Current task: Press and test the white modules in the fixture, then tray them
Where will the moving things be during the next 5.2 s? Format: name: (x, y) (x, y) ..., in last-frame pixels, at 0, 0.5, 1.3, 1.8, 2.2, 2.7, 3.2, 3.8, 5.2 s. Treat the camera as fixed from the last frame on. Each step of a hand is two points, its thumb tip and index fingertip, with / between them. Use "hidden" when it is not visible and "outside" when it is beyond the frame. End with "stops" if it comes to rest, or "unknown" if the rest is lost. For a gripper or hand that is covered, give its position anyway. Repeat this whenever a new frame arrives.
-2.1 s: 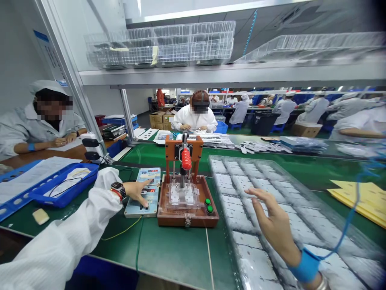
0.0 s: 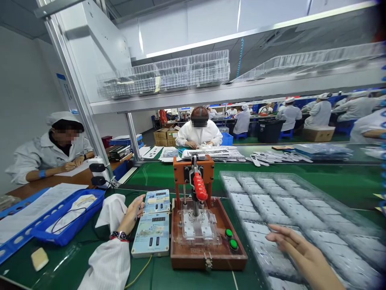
right hand: (274, 237)/(269, 228) (273, 238)/(268, 230) (273, 238)/(267, 230) (273, 238)/(266, 231) (273, 238)/(266, 231) (272, 238)/(266, 230) (272, 236)/(266, 230) (271, 238)/(263, 232) (205, 204)/(196, 180)

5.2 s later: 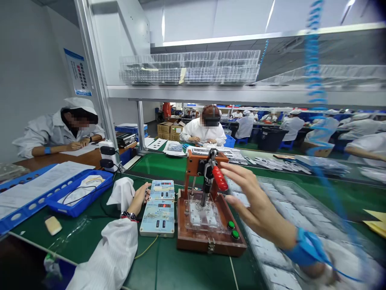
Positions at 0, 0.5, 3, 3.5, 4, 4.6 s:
red-handled press lever: (220, 179) (221, 131) (210, 136) stops
white module: hidden hidden hidden hidden (179, 236) (200, 255)
white module: hidden hidden hidden hidden (174, 246) (208, 273)
right hand: (226, 194)/(220, 172) (216, 115)/(209, 117) outside outside (299, 278)/(276, 263) outside/(207, 281)

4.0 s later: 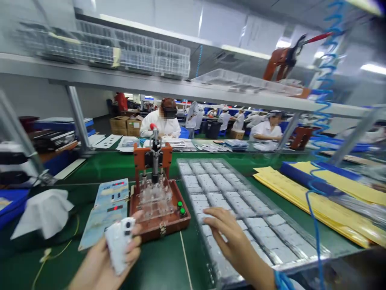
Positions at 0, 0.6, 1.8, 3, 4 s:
white module: (125, 235) (148, 243) (141, 218) (148, 206) (148, 207)
white module: (116, 248) (149, 258) (169, 197) (162, 202) (163, 204)
left hand: (120, 225)/(132, 213) (148, 229)/(158, 222) (136, 225)/(144, 232) (150, 211)/(155, 198) (138, 216)/(144, 202)
right hand: (216, 226)/(204, 221) (160, 273)/(149, 265) (170, 192)/(170, 184) (162, 209)/(159, 200) unknown

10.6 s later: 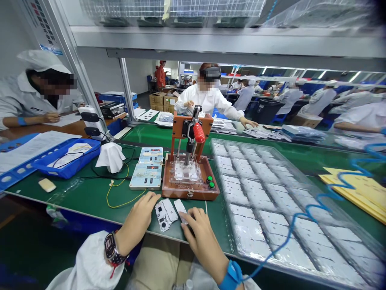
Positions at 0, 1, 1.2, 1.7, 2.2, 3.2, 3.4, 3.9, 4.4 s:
red-handled press lever: (199, 133) (199, 133) (199, 136) (197, 93) stops
white module: (179, 171) (179, 171) (179, 171) (179, 171) (179, 171) (181, 171) (185, 174) (237, 181) (233, 187)
white module: (181, 210) (201, 219) stops
left hand: (147, 205)/(163, 198) (167, 229)/(173, 205) (164, 226)/(168, 203) (162, 225)/(166, 202) (172, 227)/(169, 204) (175, 228)/(182, 209) (179, 225)/(187, 209) (182, 223)/(187, 210) (180, 222)/(184, 211)
right hand: (188, 223)/(179, 215) (199, 151)/(197, 129) (195, 145)/(189, 137) (201, 70)/(199, 84) (193, 182)/(187, 180) (176, 178)/(176, 165) (178, 180)/(178, 167) (230, 184)/(235, 181) (228, 186)/(236, 195)

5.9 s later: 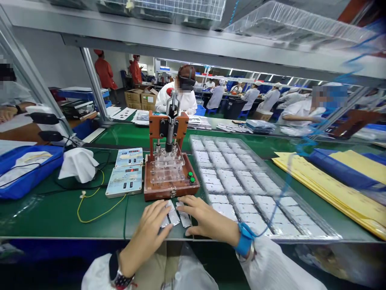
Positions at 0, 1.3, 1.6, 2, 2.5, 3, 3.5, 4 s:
white module: (156, 216) (161, 173) (161, 173) (161, 172) (161, 172) (161, 172) (160, 170) hidden
white module: (184, 216) (175, 172) stops
left hand: (168, 222)/(171, 208) (161, 177)/(165, 168) (161, 176)/(166, 169) (162, 176)/(168, 167) (163, 176)/(167, 164) (163, 177)/(168, 167) (165, 177)/(165, 161) unknown
right hand: (188, 237)/(176, 212) (173, 177)/(168, 170) (172, 176)/(168, 169) (174, 171)/(170, 170) (175, 171)/(170, 171) (175, 171)/(170, 171) (170, 171)/(164, 166) (169, 171)/(164, 168)

